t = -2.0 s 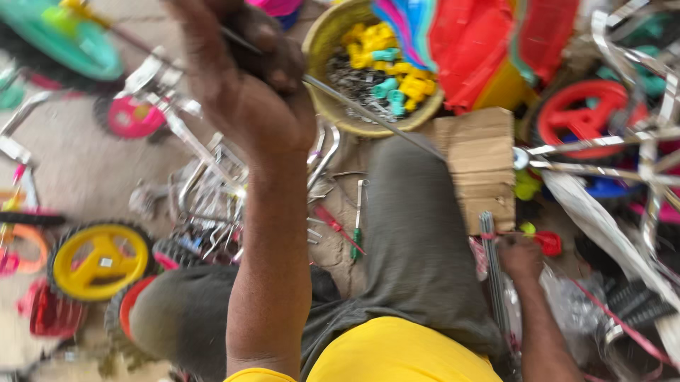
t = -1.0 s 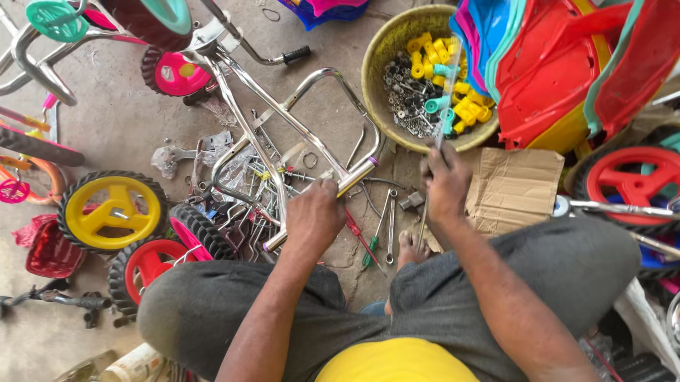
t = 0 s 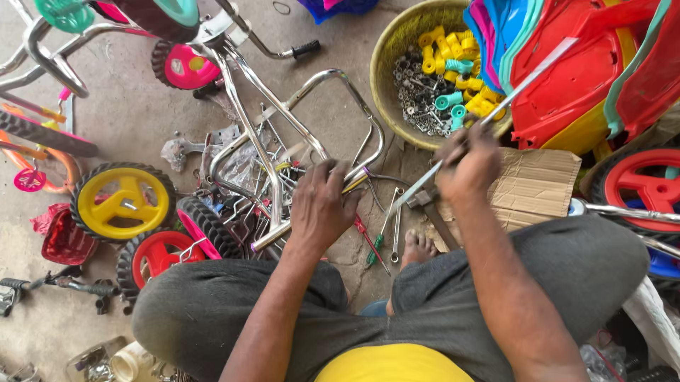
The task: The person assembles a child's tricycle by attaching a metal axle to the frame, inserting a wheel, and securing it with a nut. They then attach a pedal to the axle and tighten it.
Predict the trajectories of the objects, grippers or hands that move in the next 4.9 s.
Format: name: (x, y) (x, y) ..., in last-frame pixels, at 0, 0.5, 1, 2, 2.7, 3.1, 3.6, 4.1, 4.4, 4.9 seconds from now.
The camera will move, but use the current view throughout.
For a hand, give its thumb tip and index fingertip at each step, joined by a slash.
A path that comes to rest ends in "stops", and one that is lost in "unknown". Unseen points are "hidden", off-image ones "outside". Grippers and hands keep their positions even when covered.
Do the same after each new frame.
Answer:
long metal axle rod: (480, 127) (462, 117) (470, 118) (469, 112) (439, 109) (418, 130) (375, 136) (372, 143) (383, 130) (428, 89)
chrome tricycle frame: (274, 125) (266, 126) (268, 120) (284, 104) (260, 123) (245, 141) (224, 137) (213, 151) (195, 161) (205, 100)
left hand: (356, 190)/(343, 162) (358, 196)/(354, 174) (355, 199)/(362, 176) (367, 205)/(362, 179) (368, 189)/(357, 174) (269, 192)/(255, 182) (271, 197)/(281, 193) (219, 222)/(253, 204) (198, 229)/(244, 198) (292, 162)/(244, 120)
right hand: (481, 125)/(472, 122) (482, 97)/(474, 92) (486, 101)/(479, 95) (482, 100)/(474, 98) (413, 111)/(403, 122) (430, 110)/(423, 111) (391, 115)/(387, 119) (405, 79)/(399, 78) (429, 55)/(430, 64) (494, 34)/(483, 47)

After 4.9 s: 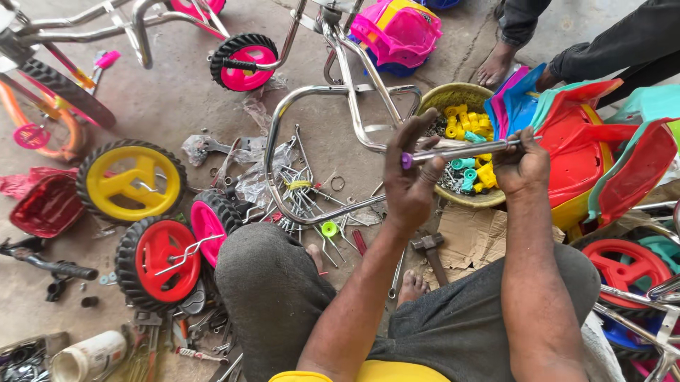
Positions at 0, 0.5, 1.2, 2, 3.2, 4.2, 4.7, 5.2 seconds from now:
long metal axle rod: (473, 150) (507, 149) (515, 151) (541, 153) (450, 245) (440, 240) (440, 237) (427, 211)
chrome tricycle frame: (367, 93) (376, 85) (378, 86) (383, 91) (416, 115) (408, 111) (404, 115) (405, 103)
left hand: (442, 156)/(416, 115) (432, 156)/(446, 122) (438, 152)/(455, 145) (442, 138)/(466, 142) (453, 220)/(457, 209) (445, 211)/(450, 200) (445, 209)/(448, 197) (445, 188)/(437, 183)
right hand: (533, 126)/(525, 132) (552, 122)/(544, 123) (559, 117)/(547, 116) (569, 114)/(562, 122) (446, 262)/(446, 251) (433, 243)/(427, 238) (423, 248)/(415, 247) (418, 226)/(411, 226)

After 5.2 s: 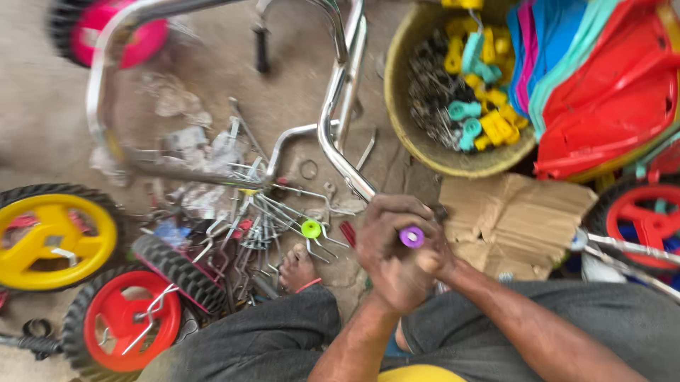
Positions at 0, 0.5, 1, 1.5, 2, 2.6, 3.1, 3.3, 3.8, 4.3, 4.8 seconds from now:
long metal axle rod: (412, 237) (358, 231) (309, 247) (300, 262) (274, 266) (306, 280) (305, 284) (304, 275) (304, 286) (299, 283) (300, 279)
chrome tricycle frame: (345, 58) (293, 129) (258, 154) (248, 146) (250, 149) (270, 182) (260, 136) (251, 116) (256, 149) (257, 166) (268, 156)
small metal spacer sleeve: hidden hidden hidden hidden hidden hidden hidden hidden (464, 58) (502, 208) (429, 222)
left hand: (439, 250)/(425, 233) (183, 223)/(220, 230) (182, 272)/(204, 253) (175, 286)/(200, 261) (180, 287)/(193, 268) (396, 264)/(380, 234) (406, 254)/(405, 237) (407, 249)/(390, 246) (406, 239)/(398, 232) (398, 238)/(399, 224) (396, 244)/(399, 232)
right hand: (402, 230)/(393, 227) (417, 230)/(426, 223) (378, 244)/(384, 234) (412, 229)/(407, 226) (392, 239)/(378, 228) (463, 121)/(457, 121) (417, 90)/(411, 76) (401, 89)/(397, 70) (468, 62)/(468, 49) (520, 208)/(514, 193) (442, 224)/(438, 211)

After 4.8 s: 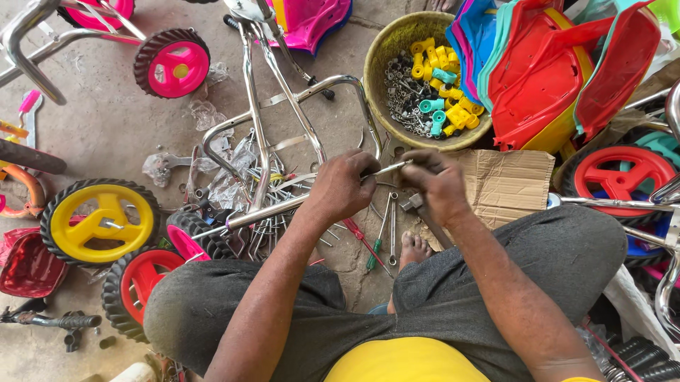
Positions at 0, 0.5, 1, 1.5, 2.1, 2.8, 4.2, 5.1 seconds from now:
small metal washer: hidden hidden hidden hidden hidden hidden (423, 98) (404, 120)
left hand: (368, 178)/(372, 171) (390, 177)/(384, 169) (377, 186)/(384, 165) (390, 184)/(382, 183) (375, 165)/(377, 165) (379, 166)/(378, 151) (386, 168)/(383, 155) (387, 165)/(383, 159)
right hand: (406, 166)/(404, 159) (414, 160)/(416, 155) (423, 133)/(418, 128) (423, 135)/(420, 126) (409, 166)/(406, 163) (393, 116)/(395, 113) (430, 84)/(424, 88) (399, 125)/(404, 123)

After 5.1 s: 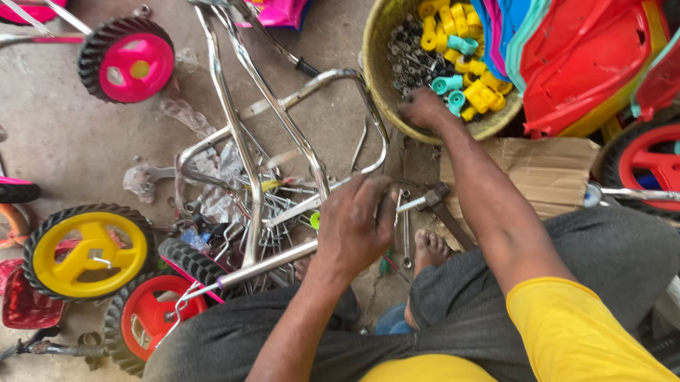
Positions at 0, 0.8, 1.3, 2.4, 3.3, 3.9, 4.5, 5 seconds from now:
long metal axle rod: (303, 249) (300, 249) (314, 226) stops
chrome tricycle frame: (258, 117) (263, 136) (273, 116) stops
small metal washer: (406, 102) (402, 172) hidden hidden hidden hidden hidden hidden
left hand: (392, 195)/(387, 187) (406, 188)/(405, 179) outside (665, 289)/(652, 274) outside outside outside outside
right hand: (400, 109)/(407, 105) (401, 179)/(401, 179) outside/(679, 288) (638, 302)/(631, 289) outside outside outside outside

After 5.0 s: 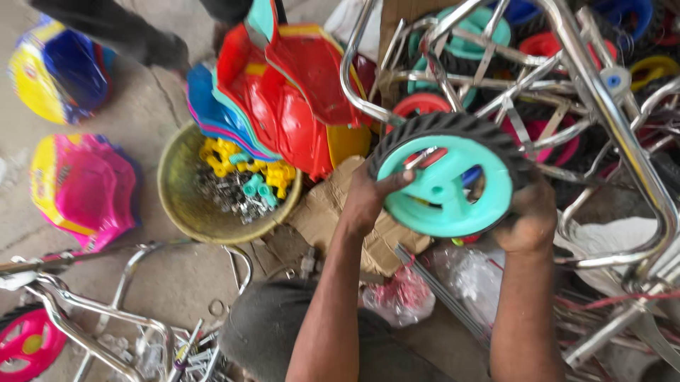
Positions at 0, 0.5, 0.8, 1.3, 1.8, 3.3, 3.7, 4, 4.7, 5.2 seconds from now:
teal wheel with black tire: (446, 183) (408, 212) (403, 204) (405, 215) (383, 201) (298, 333) (273, 333) stops
teal wheel with black tire: hidden hidden hidden hidden (536, 51) (262, 236) (312, 281) (305, 287) (296, 290) (296, 288)
left hand: (414, 172)/(405, 154) (410, 211)/(381, 191) (406, 216)/(386, 189) (412, 218)/(386, 194) (384, 198)/(352, 176) (282, 321)/(273, 319) (295, 299)/(261, 285) (288, 294)/(272, 280) (285, 304)/(275, 307) (288, 301)/(270, 306)
right hand: (496, 186)/(504, 167) outside (526, 23)/(533, 20) (513, 26)/(519, 24) (549, 72)/(587, 64) (279, 231)/(280, 195) (317, 276)/(297, 247) (297, 254)/(287, 238) (269, 186)/(266, 184) (264, 163)/(253, 159)

